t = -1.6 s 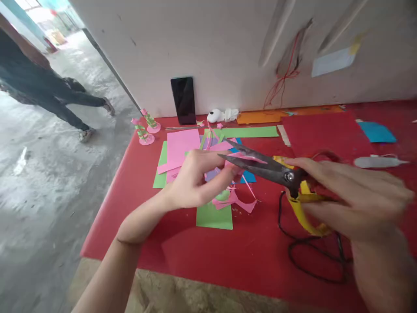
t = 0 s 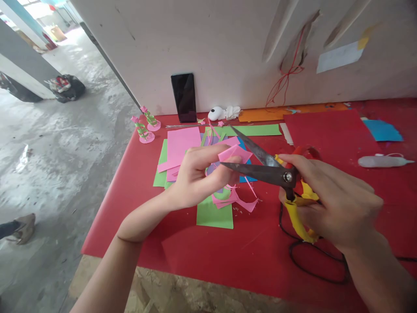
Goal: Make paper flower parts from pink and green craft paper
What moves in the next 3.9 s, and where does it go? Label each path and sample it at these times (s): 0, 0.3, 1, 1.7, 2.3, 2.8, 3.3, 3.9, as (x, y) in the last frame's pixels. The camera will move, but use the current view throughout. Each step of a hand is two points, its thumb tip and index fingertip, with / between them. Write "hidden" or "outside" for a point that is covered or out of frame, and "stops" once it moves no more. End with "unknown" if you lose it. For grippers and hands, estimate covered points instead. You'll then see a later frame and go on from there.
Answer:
scissors with yellow and red handles: (290, 178) (289, 179) (288, 174) (325, 148) (328, 151) stops
small folded pink paper piece: (235, 156) (236, 156) (233, 157) (240, 158) (257, 188) (262, 187) (272, 186) (273, 185)
left hand: (239, 154)/(230, 186) (239, 156)/(235, 182) (244, 154)/(232, 182) (249, 159)/(237, 183) (261, 192)/(247, 212) (266, 191)/(260, 198) (263, 182)/(265, 196) (269, 178)/(266, 196)
right hand: (300, 182)/(275, 160) (292, 200)/(275, 160) (294, 185)/(281, 169) (321, 143)/(327, 138) (255, 204)/(256, 173) (261, 193)/(261, 180) (269, 191)/(270, 178) (272, 190)/(276, 166)

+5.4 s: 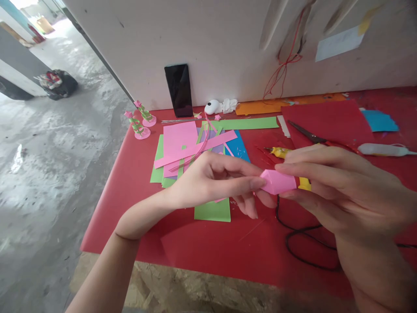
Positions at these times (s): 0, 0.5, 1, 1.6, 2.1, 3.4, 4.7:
small folded pink paper piece: (278, 182) (281, 185) (273, 173) (273, 172) (273, 174) (269, 178) (261, 179)
left hand: (267, 182)/(270, 200) (273, 187)/(269, 193) (269, 181)/(269, 167) (269, 177)/(276, 164) (265, 176)/(271, 165) (270, 174)/(253, 173) (278, 199)/(246, 172)
right hand: (280, 184)/(269, 174) (281, 186)/(268, 176) (258, 184)/(286, 152) (260, 180)/(280, 151) (266, 178)/(282, 155) (256, 186)/(269, 159) (257, 182)/(255, 176)

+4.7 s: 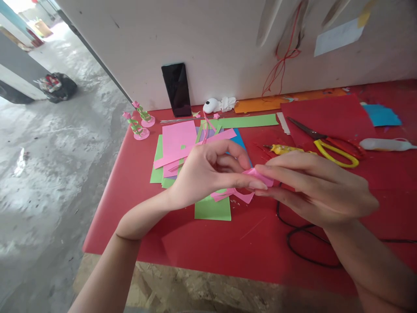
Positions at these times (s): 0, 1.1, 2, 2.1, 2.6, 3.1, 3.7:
small folded pink paper piece: (259, 177) (271, 170) (270, 169) (268, 171) (262, 173) (266, 171) (261, 178)
left hand: (277, 197)/(244, 171) (276, 182)/(259, 177) (261, 168)/(250, 191) (261, 168)/(245, 190) (259, 168)/(243, 187) (264, 166)/(250, 183) (257, 178)/(249, 190)
right hand: (256, 180)/(254, 174) (261, 173)/(271, 154) (257, 177)/(277, 149) (255, 178)/(272, 148) (251, 182)/(252, 160) (247, 180)/(263, 160) (263, 179)/(260, 185)

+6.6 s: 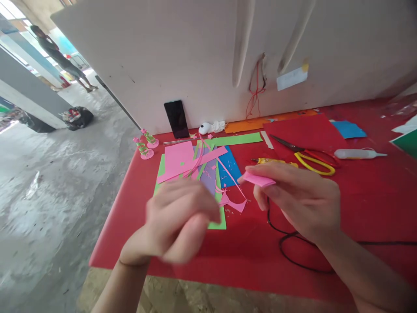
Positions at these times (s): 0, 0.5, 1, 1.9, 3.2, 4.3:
small folded pink paper piece: (259, 179) (245, 186) (247, 184) (248, 186) (247, 181) (246, 180)
right hand: (259, 185)/(252, 169) (244, 197)/(239, 163) (244, 192)/(239, 181) (239, 199)/(239, 177) (245, 189)/(239, 168) (247, 187)/(239, 159)

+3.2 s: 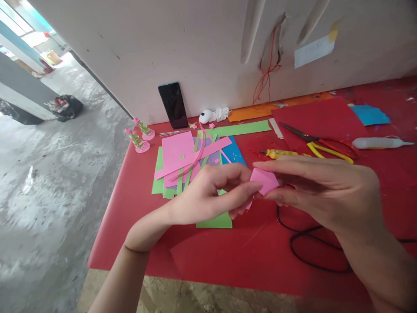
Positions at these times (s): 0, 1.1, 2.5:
small folded pink paper piece: (264, 181) (265, 181) (278, 193)
left hand: (263, 186)/(245, 203) (273, 194)/(248, 194) (269, 203)/(258, 200)
right hand: (258, 189)/(255, 166) (261, 187)/(263, 157) (269, 200)/(274, 172)

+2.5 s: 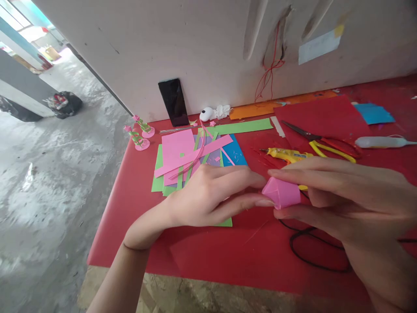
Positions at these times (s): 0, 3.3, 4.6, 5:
small folded pink paper piece: (281, 192) (278, 183) (278, 188) (272, 197)
left hand: (271, 202)/(260, 199) (259, 191)/(250, 193) (272, 207)/(262, 207) (264, 196)/(239, 211)

